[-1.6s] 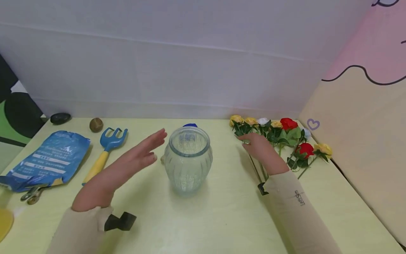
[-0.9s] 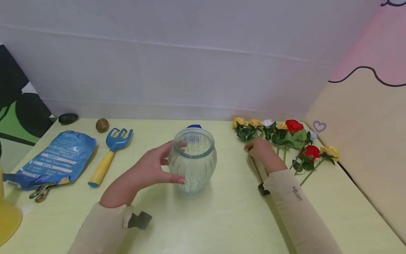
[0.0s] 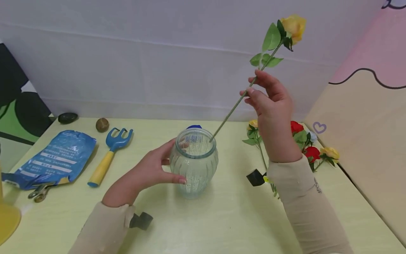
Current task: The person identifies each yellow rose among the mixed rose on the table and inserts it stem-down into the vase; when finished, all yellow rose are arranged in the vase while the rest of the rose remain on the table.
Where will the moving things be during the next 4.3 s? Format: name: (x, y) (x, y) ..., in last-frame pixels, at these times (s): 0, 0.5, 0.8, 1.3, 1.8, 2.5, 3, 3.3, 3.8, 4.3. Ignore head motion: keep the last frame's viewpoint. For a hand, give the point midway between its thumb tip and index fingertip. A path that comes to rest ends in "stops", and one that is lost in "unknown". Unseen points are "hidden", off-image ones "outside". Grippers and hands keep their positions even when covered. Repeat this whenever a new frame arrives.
yellow rose: (276, 49) (216, 91) (207, 112) (190, 130) (196, 126) (222, 130) stops
right hand: (244, 83) (199, 130) (202, 133) (187, 133) (200, 129) (252, 138) (250, 143) (250, 140) (251, 137) (248, 142)

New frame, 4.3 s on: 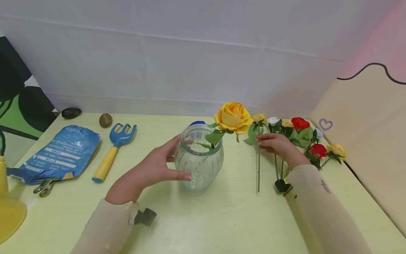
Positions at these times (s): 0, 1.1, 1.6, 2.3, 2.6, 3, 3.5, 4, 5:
yellow rose: (259, 131) (333, 82) (258, 105) (231, 111) (224, 120) (219, 107) (219, 113) (219, 104) (219, 104)
right hand: (252, 139) (270, 108) (220, 136) (212, 133) (215, 132) (206, 119) (209, 128) (261, 132) (274, 145)

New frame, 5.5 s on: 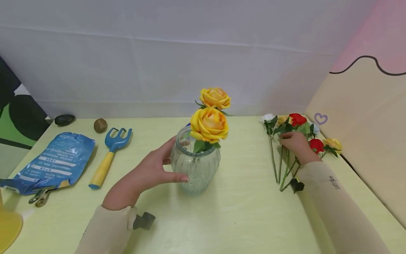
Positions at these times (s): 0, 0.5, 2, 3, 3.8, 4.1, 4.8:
yellow rose: (283, 128) (291, 114) (282, 79) (251, 109) (230, 120) (230, 105) (219, 101)
right hand: (273, 138) (277, 120) (252, 95) (217, 140) (203, 149) (210, 130) (205, 122)

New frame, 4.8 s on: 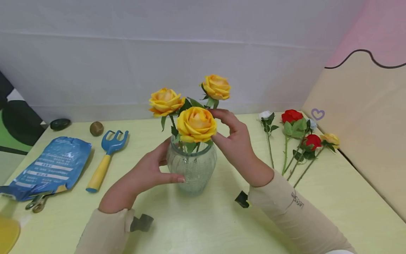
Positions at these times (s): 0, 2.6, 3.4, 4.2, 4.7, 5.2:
yellow rose: (325, 145) (341, 139) (342, 82) (307, 66) (289, 68) (260, 86)
right hand: (200, 121) (320, 143) (316, 93) (271, 82) (253, 88) (224, 118)

